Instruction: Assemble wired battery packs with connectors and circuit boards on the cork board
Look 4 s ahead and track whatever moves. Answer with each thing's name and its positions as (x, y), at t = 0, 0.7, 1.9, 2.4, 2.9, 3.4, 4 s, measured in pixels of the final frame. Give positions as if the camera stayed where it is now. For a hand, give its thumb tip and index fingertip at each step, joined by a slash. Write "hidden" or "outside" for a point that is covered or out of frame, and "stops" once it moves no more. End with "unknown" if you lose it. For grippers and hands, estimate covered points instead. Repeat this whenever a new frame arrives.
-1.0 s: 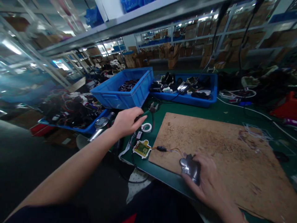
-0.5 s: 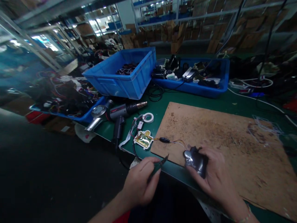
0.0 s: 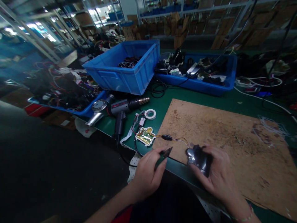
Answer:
green-handled cutting pliers: (163, 156) (156, 142) (161, 142) (162, 147) (162, 145) (180, 113) (180, 110)
left hand: (163, 161)/(167, 154) (157, 152)/(158, 137) (164, 153)/(165, 138) (171, 154)/(170, 139) (171, 152)/(170, 139) (180, 117)/(182, 110) (181, 137)/(173, 138)

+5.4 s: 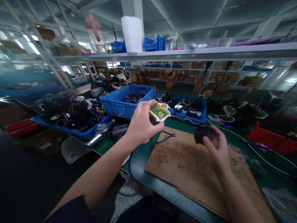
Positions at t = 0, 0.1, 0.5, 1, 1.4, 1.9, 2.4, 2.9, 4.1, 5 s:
black plastic housing with wires: (202, 134) (206, 131) (205, 137) (207, 136) (205, 137) stops
green circuit board in white-edged shell: (160, 111) (168, 107) (182, 117) (190, 130) (187, 129) stops
black plastic housing with wires: hidden hidden hidden hidden hidden (189, 104) (183, 72) (169, 119) (158, 163) (156, 159)
green circuit board in white-edged shell: hidden hidden hidden hidden hidden hidden (184, 95) (183, 150) (176, 147) (176, 147)
wire bundle with blue and white plugs: hidden hidden hidden hidden hidden hidden hidden (168, 117) (162, 169) (195, 154)
left hand: (160, 121)/(157, 101) (169, 117)/(166, 97) (187, 121)/(183, 112) (197, 117)/(196, 114) (194, 106)/(191, 106) (195, 102)/(192, 103) (183, 63)/(187, 72) (166, 110)/(172, 118) (158, 171)/(155, 154) (160, 163)/(148, 148)
right hand: (203, 137)/(212, 126) (208, 134)/(217, 126) (202, 137)/(216, 130) (198, 140)/(203, 131) (195, 144)/(193, 136) (196, 145)/(194, 136) (198, 145)/(196, 135) (181, 155)/(186, 139) (168, 160)/(166, 166) (196, 140)/(195, 147)

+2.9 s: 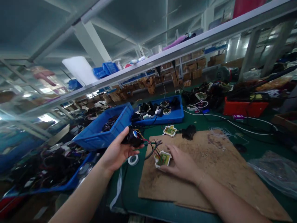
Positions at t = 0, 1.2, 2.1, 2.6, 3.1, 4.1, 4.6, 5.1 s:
black plastic housing with wires: (133, 138) (141, 187) (138, 184) (110, 187) outside (164, 173) (170, 173) (172, 175)
green circuit board in white-edged shell: (162, 159) (157, 158) (157, 158) (155, 161) (120, 181) (119, 198) (124, 191) (123, 188)
wire bundle with blue and white plugs: (135, 133) (153, 189) (179, 157) (184, 157) (135, 161) (129, 172) stops
left hand: (128, 129)/(139, 134) (141, 198)/(140, 176) (143, 186)/(131, 173) (106, 186)/(113, 179) outside/(95, 203) (148, 206)/(151, 195) (136, 195)/(133, 181) (138, 194)/(139, 180)
right hand: (163, 166)/(165, 145) (148, 180)/(150, 187) (171, 144)/(173, 150) (174, 143)/(176, 150) (122, 156)/(124, 160) (166, 182)/(161, 158) (172, 187)/(162, 162) (157, 199)/(154, 176)

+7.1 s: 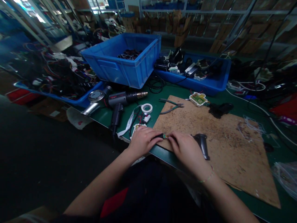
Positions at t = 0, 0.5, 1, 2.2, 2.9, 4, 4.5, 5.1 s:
black plastic housing with wires: (201, 145) (201, 145) (201, 145) (201, 145) (201, 145) (201, 145) (201, 145) (193, 147)
left hand: (162, 139)/(162, 134) (161, 141)/(161, 133) (162, 141)/(162, 133) (162, 140)/(163, 133) (166, 141)/(167, 132) (166, 147)/(166, 132) (167, 147)/(167, 133) (169, 148)/(167, 134)
right hand: (170, 138)/(168, 140) (169, 137)/(167, 139) (168, 138)/(164, 140) (166, 138)/(165, 140) (170, 138)/(166, 134) (170, 139)/(168, 135) (170, 139)/(168, 136) (187, 149)/(183, 138)

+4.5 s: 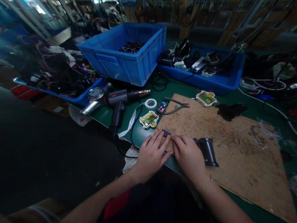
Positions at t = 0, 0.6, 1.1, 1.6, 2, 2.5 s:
black plastic housing with wires: (207, 151) (200, 154) (201, 159) (199, 161) stops
right hand: (174, 143)/(172, 140) (194, 157)/(189, 144) (200, 170)/(197, 153) (195, 166)/(192, 152) stops

